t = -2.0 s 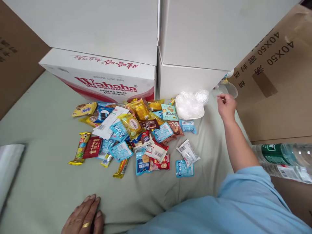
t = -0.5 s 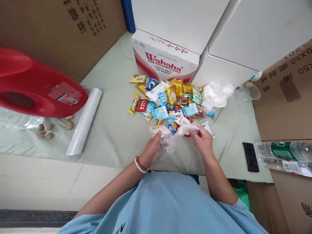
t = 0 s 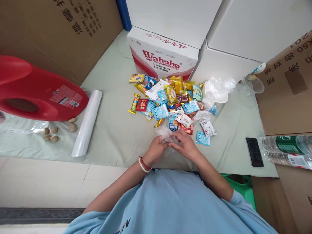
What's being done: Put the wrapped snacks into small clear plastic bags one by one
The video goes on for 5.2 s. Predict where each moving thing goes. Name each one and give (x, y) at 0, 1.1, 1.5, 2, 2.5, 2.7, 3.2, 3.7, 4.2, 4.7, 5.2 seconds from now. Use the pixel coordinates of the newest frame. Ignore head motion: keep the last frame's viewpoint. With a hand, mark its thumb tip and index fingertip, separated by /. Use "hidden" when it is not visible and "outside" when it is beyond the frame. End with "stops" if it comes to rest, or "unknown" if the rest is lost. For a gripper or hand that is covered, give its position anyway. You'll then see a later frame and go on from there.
clear plastic wrap sheet: (167, 136) (166, 139) (169, 151) (163, 146) (170, 146) (174, 149) (163, 148) (167, 151) stops
left hand: (173, 144)/(173, 138) (153, 138)/(148, 141) (149, 148)/(144, 148) (155, 138)/(150, 139) (133, 122)/(131, 121) (166, 137)/(165, 140) (153, 157)/(153, 153) (156, 162)/(158, 147) (160, 159)/(166, 149) (159, 158)/(163, 145) (158, 159)/(162, 145)
right hand: (172, 142)/(172, 135) (193, 135)/(195, 136) (203, 135)/(204, 136) (176, 140)/(167, 135) (193, 144)/(187, 144) (188, 145)/(181, 145) (199, 137)/(196, 133) (191, 134)/(189, 130) (174, 133)/(172, 125) (178, 131)/(175, 125) (174, 131)/(170, 118)

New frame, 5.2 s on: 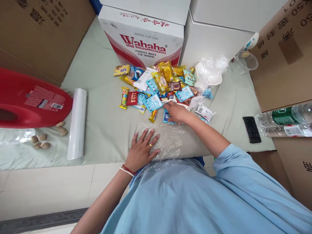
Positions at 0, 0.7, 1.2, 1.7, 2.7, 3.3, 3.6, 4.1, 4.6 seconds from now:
light blue snack packet: (203, 120) (203, 120) (203, 120) (199, 124) (185, 149) (148, 138) (146, 135) (152, 137) (147, 138)
left hand: (158, 150)/(160, 136) (160, 150)/(159, 135) (158, 148)/(159, 134) (155, 146)/(156, 133) (151, 138)/(149, 126) (144, 136)/(145, 125) stops
right hand: (170, 121)/(164, 109) (174, 118)/(169, 112) (206, 120)/(202, 118) (201, 126)/(200, 118) (191, 145)/(190, 144) (155, 142)/(150, 130) (157, 141)/(151, 130) (163, 142)/(158, 130) (159, 143)/(152, 132)

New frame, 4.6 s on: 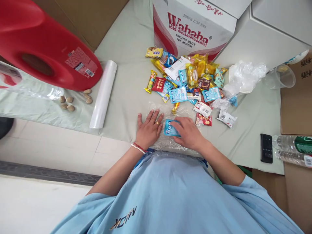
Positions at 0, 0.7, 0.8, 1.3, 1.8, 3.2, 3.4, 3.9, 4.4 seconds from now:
clear plastic wrap sheet: (170, 140) (170, 140) (170, 140) (170, 140) (170, 140) (169, 125) (166, 126) (165, 126) (168, 127)
light blue snack packet: (211, 94) (211, 95) (213, 95) (173, 130) (174, 129) stops
left hand: (161, 125)/(164, 115) (161, 124)/(163, 114) (160, 124)/(162, 114) (154, 123)/(156, 117) (141, 152)/(157, 150) (170, 131)/(172, 125) (170, 131)/(170, 129) (168, 129)/(165, 132) (168, 127)/(164, 132)
right hand: (174, 136)/(170, 124) (212, 93)/(217, 87) (219, 90)/(221, 87) (178, 128)/(180, 128) (183, 128)/(183, 123) (179, 112)/(178, 112) (176, 131)/(178, 135) (174, 138)/(171, 125) (174, 139)/(168, 127)

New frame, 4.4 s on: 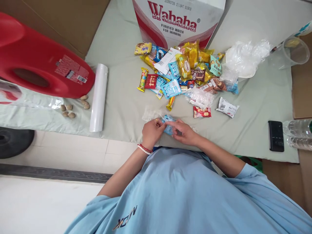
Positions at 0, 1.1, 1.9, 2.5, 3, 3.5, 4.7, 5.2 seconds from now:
clear plastic wrap sheet: (165, 124) (166, 124) (177, 132) (178, 133) (171, 122) (168, 120) (258, 87) hidden
light blue snack packet: (169, 125) (167, 124) (170, 124) (169, 124) (167, 122) (166, 119) (259, 86) hidden
light blue snack packet: (169, 124) (167, 124) (170, 123) (169, 123) (167, 121) (167, 119) (260, 86) hidden
left hand: (166, 124)/(162, 128) (159, 120)/(157, 116) (170, 134)/(177, 127) (169, 136)/(178, 129) (171, 141)/(177, 136) (167, 123)/(165, 119) unknown
right hand: (172, 135)/(165, 123) (172, 140)/(171, 144) (187, 132)/(188, 131) (201, 137)/(200, 135) (172, 121)/(176, 122) (169, 121)/(173, 121) (266, 85)/(267, 85) (268, 54)/(265, 57)

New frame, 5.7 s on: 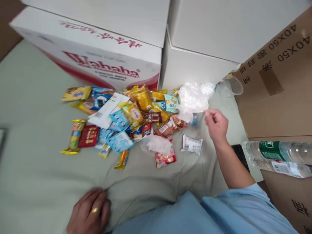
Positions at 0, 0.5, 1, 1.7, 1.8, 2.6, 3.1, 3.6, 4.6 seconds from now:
clear plastic wrap sheet: (157, 145) (157, 151) (136, 197) (143, 198) (144, 199) (141, 206) (143, 199) (145, 200) (149, 202)
light blue snack packet: (120, 142) (120, 142) (120, 142) (120, 142) (120, 142) (120, 142) (120, 142) (120, 142) (148, 112)
right hand: (206, 113)/(203, 114) (159, 167)/(158, 164) (166, 183)/(168, 176) unknown

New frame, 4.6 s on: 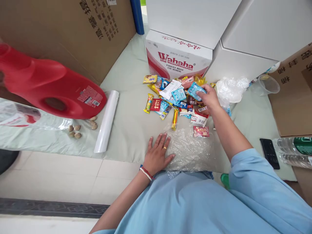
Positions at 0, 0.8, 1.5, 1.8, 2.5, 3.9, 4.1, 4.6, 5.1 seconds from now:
light blue snack packet: (196, 91) (178, 97) (184, 143) stops
light blue snack packet: (178, 95) (175, 99) (184, 143) (185, 144) (187, 144) hidden hidden hidden hidden
light blue snack packet: (163, 107) (163, 107) (163, 107) (163, 107) (157, 109) (185, 144) stops
left hand: (174, 154)/(171, 138) (174, 154)/(171, 138) (172, 158)/(168, 137) (172, 158)/(168, 137) (173, 159)/(168, 137) (168, 159)/(169, 139) (160, 162)/(175, 154) (161, 165)/(170, 159) (163, 166)/(171, 159)
right hand: (193, 92)/(192, 90) (182, 96)/(181, 91) (186, 144)/(183, 136) (185, 151)/(181, 140) (162, 106)/(159, 102) (191, 140)/(187, 136) (196, 142)/(191, 137) (198, 153)/(194, 148) (186, 153)/(184, 145)

